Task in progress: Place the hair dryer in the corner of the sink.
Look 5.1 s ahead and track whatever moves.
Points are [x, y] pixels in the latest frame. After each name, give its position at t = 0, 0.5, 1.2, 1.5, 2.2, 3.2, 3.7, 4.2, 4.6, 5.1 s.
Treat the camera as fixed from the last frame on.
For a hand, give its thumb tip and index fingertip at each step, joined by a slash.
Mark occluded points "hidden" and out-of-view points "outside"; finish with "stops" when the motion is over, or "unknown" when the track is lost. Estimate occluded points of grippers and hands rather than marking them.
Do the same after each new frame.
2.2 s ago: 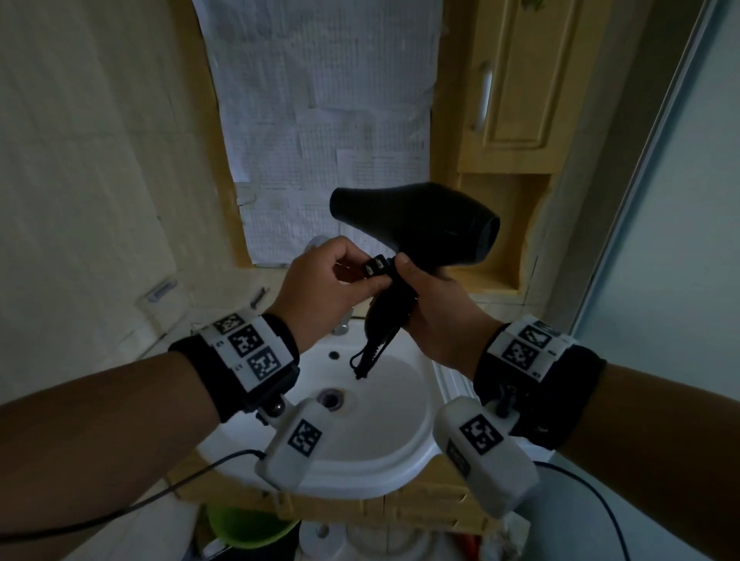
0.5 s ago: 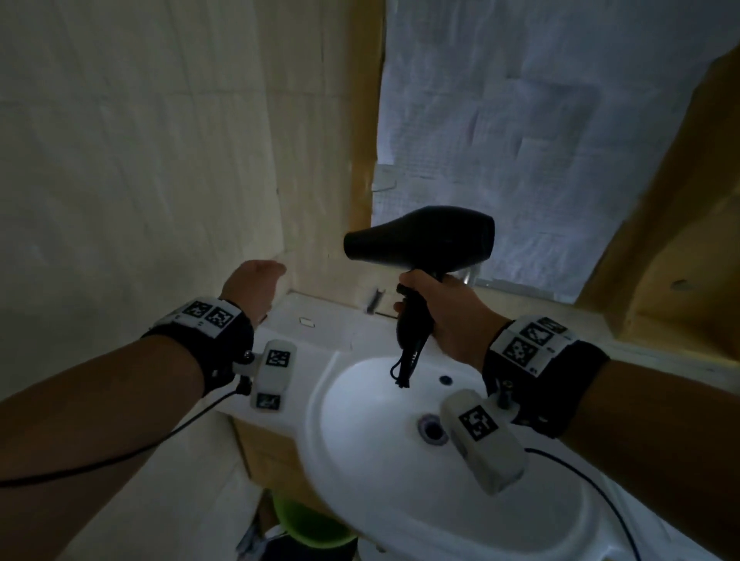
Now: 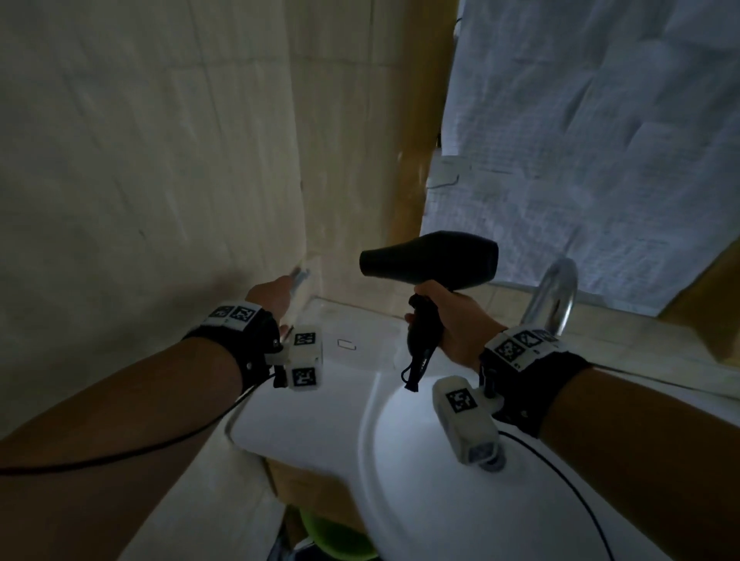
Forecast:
black hair dryer with cord: [434, 268] [429, 278] [425, 288] [416, 296] [398, 310] [348, 323] [336, 333] [337, 360] [340, 377] [335, 382]
clear plastic storage box: [353, 318] [353, 319] [352, 332] [345, 360] [337, 405] [348, 417] [348, 417] [354, 396] stops
left hand: [294, 278]/[290, 285] [306, 274]/[292, 286] [300, 290]/[285, 299] [288, 329]/[274, 342] [263, 387]/[253, 408] [368, 367]/[371, 304] [299, 291]/[294, 293] [300, 354]/[292, 321] [320, 330]/[307, 342] [307, 338]/[302, 362]
right hand: [412, 289]/[410, 295] [408, 283]/[408, 292] [408, 295]/[408, 303] [404, 309]/[406, 321] [390, 337]/[394, 352] [360, 290]/[329, 334] [386, 307]/[381, 313] [391, 347]/[395, 338] [385, 352]/[391, 351] [387, 353]/[394, 347]

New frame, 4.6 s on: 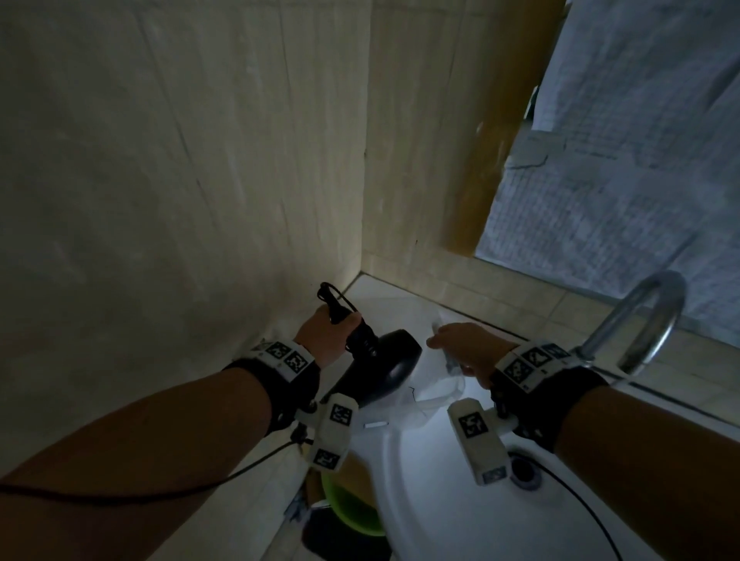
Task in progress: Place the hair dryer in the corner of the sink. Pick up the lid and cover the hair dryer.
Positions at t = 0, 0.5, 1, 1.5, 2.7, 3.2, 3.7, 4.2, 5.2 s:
black hair dryer with cord: [377, 359] [371, 362] [361, 359] [386, 367] [393, 382] [395, 383] [402, 383] stops
clear plastic storage box: [384, 387] [385, 388] [380, 387] [378, 387] [377, 381] [371, 390] [369, 388] [369, 347] [369, 347]
left hand: [363, 309]/[348, 318] [349, 314]/[341, 337] [370, 323]/[350, 315] [395, 365]/[391, 344] [388, 391]/[389, 377] [395, 380]/[404, 361] [400, 371]/[403, 363] [519, 368]/[519, 362] outside
right hand: [428, 344]/[435, 343] [431, 345]/[439, 340] [430, 348]/[435, 329] [443, 351]/[440, 327] [426, 355]/[436, 330] [431, 386]/[430, 351] [430, 386]/[432, 349] [524, 381]/[523, 369] outside

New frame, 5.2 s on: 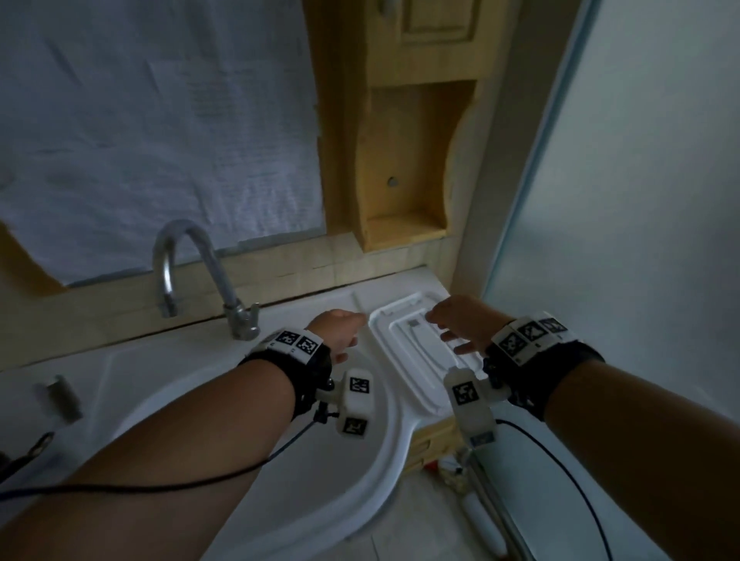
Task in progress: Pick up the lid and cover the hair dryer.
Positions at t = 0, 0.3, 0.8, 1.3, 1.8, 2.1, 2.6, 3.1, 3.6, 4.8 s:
white box lid with gray handle: [422, 347] [422, 347] [422, 347] [432, 349] [432, 347] [435, 344] [442, 313] [384, 263] [299, 193] outside
left hand: [369, 314]/[366, 324] [399, 340]/[397, 348] [411, 375]/[414, 392] [414, 387]/[416, 388] [427, 397]/[420, 396] [451, 408]/[426, 369] [414, 336]/[433, 308] [353, 275]/[352, 254] [184, 221]/[178, 193] outside
right hand: [427, 317]/[430, 322] [475, 344]/[480, 350] [489, 380]/[493, 388] [487, 394]/[485, 400] [473, 400]/[469, 399] [476, 388]/[466, 387] [438, 315]/[427, 324] [447, 240]/[415, 276] [383, 220]/[374, 230] outside

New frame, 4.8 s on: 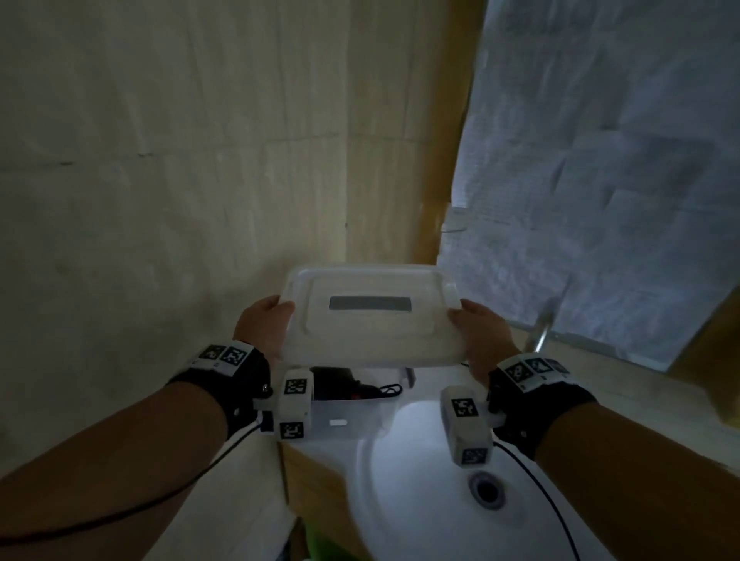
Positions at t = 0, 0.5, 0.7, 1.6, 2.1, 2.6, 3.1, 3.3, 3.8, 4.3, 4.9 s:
white box lid with gray handle: [370, 310] [346, 336] [342, 343] [336, 364] [343, 370] stops
left hand: [290, 302]/[300, 302] [281, 329]/[282, 333] [279, 338]/[278, 342] [270, 358]/[270, 356] [282, 362]/[271, 356] [284, 365]/[257, 357] [282, 365]/[268, 387] [282, 366]/[262, 377] [284, 366]/[261, 353] [360, 385]/[349, 347] [358, 385]/[349, 349]
right hand: [446, 310]/[446, 301] [405, 330]/[409, 331] [400, 335]/[404, 340] [398, 369]/[397, 364] [399, 363]/[408, 358] [395, 364]/[414, 357] [393, 367]/[407, 381] [393, 367]/[407, 382] [396, 365]/[411, 381] [398, 367]/[418, 370] [399, 365]/[416, 364]

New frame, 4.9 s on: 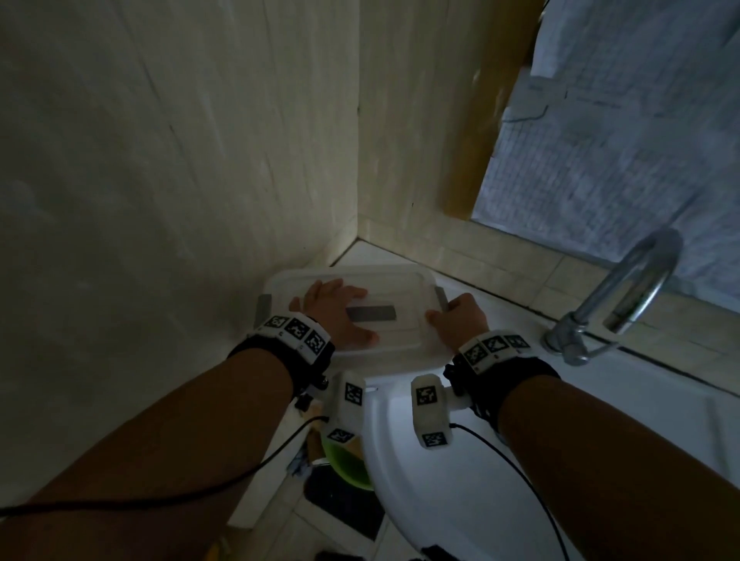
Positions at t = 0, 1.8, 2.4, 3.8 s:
clear plastic storage box: [370, 377] [367, 376] [364, 370] [366, 281]
white box lid with gray handle: [356, 315] [353, 310] [349, 306] [361, 237]
left hand: [377, 338]/[364, 288] [281, 327]/[286, 342] [300, 341]/[292, 356] [337, 270]/[334, 290]
right hand: [429, 310]/[449, 307] [427, 307]/[432, 312] [390, 319]/[395, 325] [383, 275]/[390, 275]

